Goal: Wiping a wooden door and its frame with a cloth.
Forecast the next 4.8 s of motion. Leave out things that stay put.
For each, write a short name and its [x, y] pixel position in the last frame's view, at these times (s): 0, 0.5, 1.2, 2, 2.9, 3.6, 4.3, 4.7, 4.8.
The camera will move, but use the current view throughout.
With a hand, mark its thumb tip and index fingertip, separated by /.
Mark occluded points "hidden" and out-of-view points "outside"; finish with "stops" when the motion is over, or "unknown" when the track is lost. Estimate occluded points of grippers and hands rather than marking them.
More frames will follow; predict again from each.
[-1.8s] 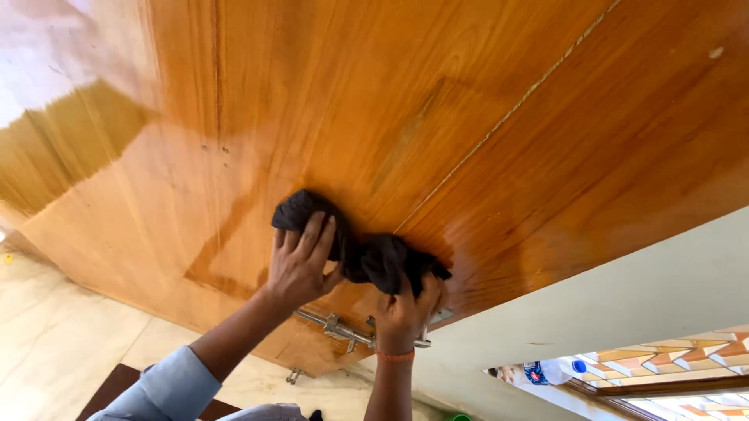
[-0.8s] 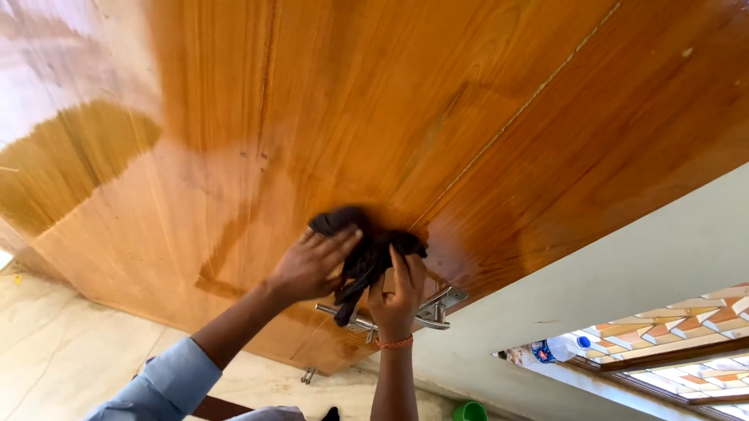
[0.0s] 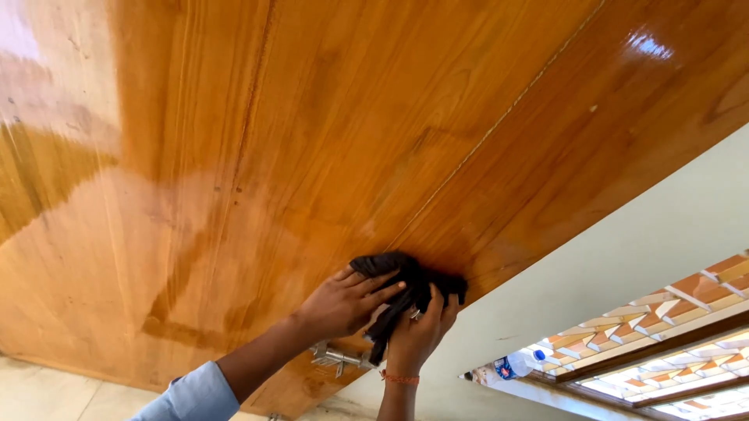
black cloth: [407, 281] [303, 242] [384, 221] [400, 129] [547, 70] [461, 187] [265, 218] [239, 255] [254, 220]
left hand: [380, 317]/[401, 283] [303, 274]/[287, 224] [372, 264]/[388, 224] [367, 169]/[395, 128] [505, 103]/[529, 75] [435, 217]/[451, 186] [235, 237]/[251, 204] [217, 262]/[215, 230] [228, 243]/[206, 198]
right hand: [405, 298]/[422, 283] [326, 250]/[339, 236] [402, 254]/[411, 231] [411, 166]/[416, 136] [537, 121]/[546, 88] [454, 209]/[462, 194] [294, 256]/[305, 233] [248, 262]/[262, 252] [267, 252]/[284, 227]

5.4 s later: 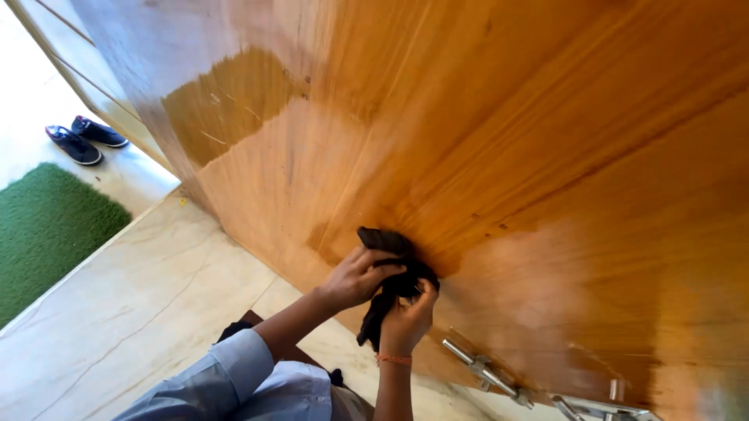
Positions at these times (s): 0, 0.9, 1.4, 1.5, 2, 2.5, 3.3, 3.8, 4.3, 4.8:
black cloth: [400, 272] [340, 194] [413, 273] [449, 296] [461, 312] [370, 255] [383, 258] [299, 177] [435, 279] [333, 210]
left hand: [391, 280]/[403, 267] [324, 196]/[321, 157] [399, 270]/[395, 222] [430, 284]/[426, 242] [436, 319]/[453, 305] [358, 233]/[356, 222] [367, 267]/[370, 232] [287, 208]/[291, 173] [412, 285]/[427, 288] [321, 216]/[309, 195]
right hand: [402, 289]/[424, 275] [333, 205]/[369, 197] [403, 276]/[444, 266] [427, 301]/[475, 295] [459, 318]/[485, 313] [352, 263]/[384, 237] [381, 260]/[410, 251] [271, 226]/[282, 178] [418, 290]/[469, 282] [346, 243]/[371, 222]

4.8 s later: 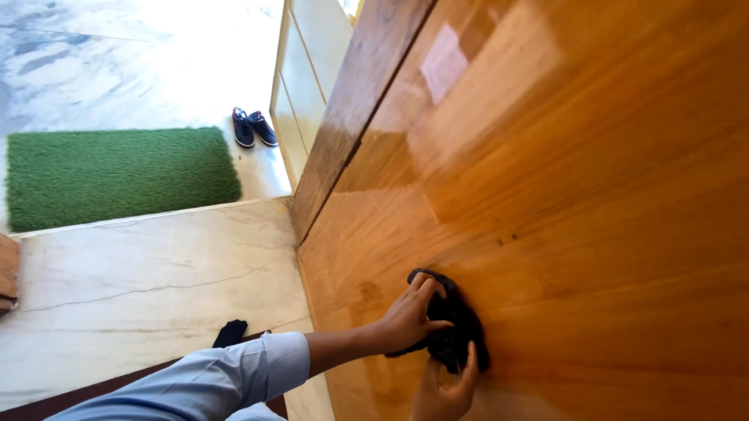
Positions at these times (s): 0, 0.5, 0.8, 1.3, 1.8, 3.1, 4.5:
black cloth: [454, 324] [445, 315] [455, 321] [468, 331] [484, 340] [434, 228] [402, 95]
left hand: [447, 325]/[448, 302] [444, 305]/[459, 298] [453, 307]/[466, 302] [456, 318]/[473, 317] [452, 322]/[483, 316] [402, 220]/[428, 203] [375, 85]/[389, 64]
right hand: [442, 356]/[474, 353] [435, 323]/[466, 323] [428, 338]/[476, 338] [449, 335]/[480, 338] [466, 351]/[501, 375] [423, 248]/[449, 248] [379, 107]/[415, 92]

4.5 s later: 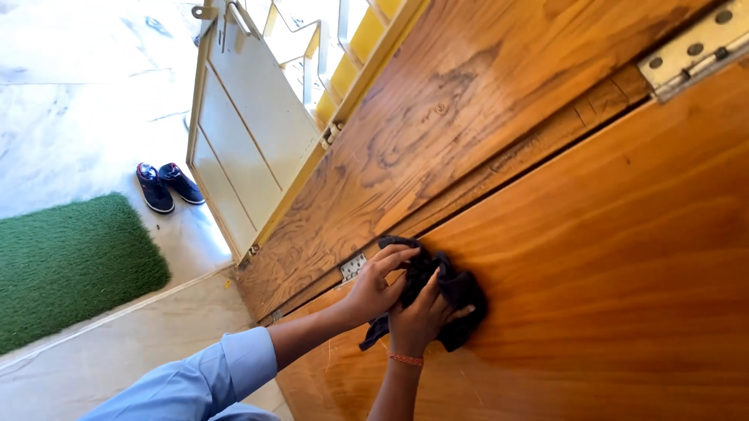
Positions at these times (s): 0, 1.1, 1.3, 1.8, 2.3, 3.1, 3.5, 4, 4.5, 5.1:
black cloth: [435, 284] [404, 275] [398, 276] [408, 216] [381, 189] [376, 106] [344, 146] [348, 140] [379, 127] [386, 195]
left hand: [403, 277]/[418, 254] [381, 268]/[397, 256] [375, 269]/[393, 256] [392, 218]/[410, 208] [365, 177]/[385, 165] [349, 105]/[356, 85] [326, 155]/[341, 127] [330, 143]/[339, 133] [360, 114]/[380, 97] [371, 187]/[387, 170]
right hand: [400, 282]/[446, 274] [399, 289]/[410, 282] [401, 292]/[407, 281] [390, 236]/[406, 232] [382, 217]/[384, 208] [377, 129]/[385, 121] [341, 147]/[348, 145] [339, 152]/[352, 149] [373, 155]/[388, 161] [352, 207]/[391, 208]

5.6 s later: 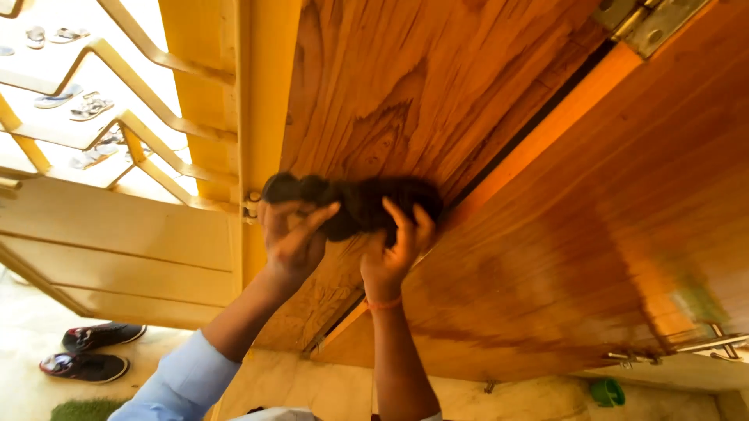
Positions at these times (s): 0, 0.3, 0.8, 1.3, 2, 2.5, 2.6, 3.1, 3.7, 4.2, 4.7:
black cloth: [357, 203] [319, 232] [362, 199] [399, 234] [390, 213] [307, 173] [298, 156] [285, 220] [311, 232] [382, 237] [421, 189]
left hand: [312, 222]/[331, 208] [291, 233]/[302, 221] [323, 207]/[328, 184] [376, 254]/[387, 226] [367, 238]/[364, 233] [278, 204]/[273, 192] [261, 183]/[256, 168] [259, 243]/[261, 233] [291, 241]/[281, 213] [353, 254]/[367, 228] [394, 222]/[414, 195]
right hand: [387, 234]/[390, 213] [314, 263]/[309, 230] [397, 222]/[421, 189] [405, 254]/[438, 240] [386, 230]/[392, 207] [284, 181]/[277, 165] [268, 161]/[257, 145] [264, 232]/[250, 213] [328, 246]/[327, 233] [377, 239]/[384, 226] [402, 225]/[419, 201]

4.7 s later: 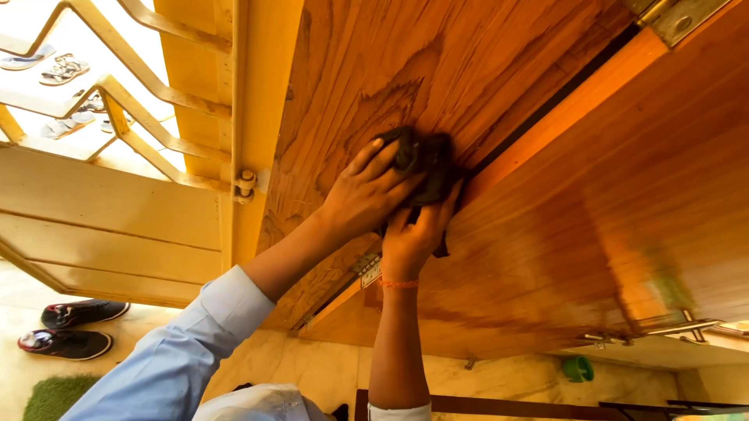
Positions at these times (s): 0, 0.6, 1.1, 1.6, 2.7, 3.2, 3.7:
black cloth: [424, 167] [416, 194] [423, 246] [468, 219] [417, 260] [451, 243] [458, 242]
left hand: [394, 201]/[416, 174] [391, 225]/[410, 198] [413, 280]/[427, 250] [451, 248]/[459, 223] [389, 260]/[386, 253] [446, 264]/[440, 229] [459, 234]/[457, 217]
right hand: [403, 204]/[422, 180] [395, 224]/[417, 194] [423, 276]/[432, 258] [463, 245]/[502, 235] [436, 270]/[442, 256] [462, 261]/[470, 247] [459, 269]/[472, 259]

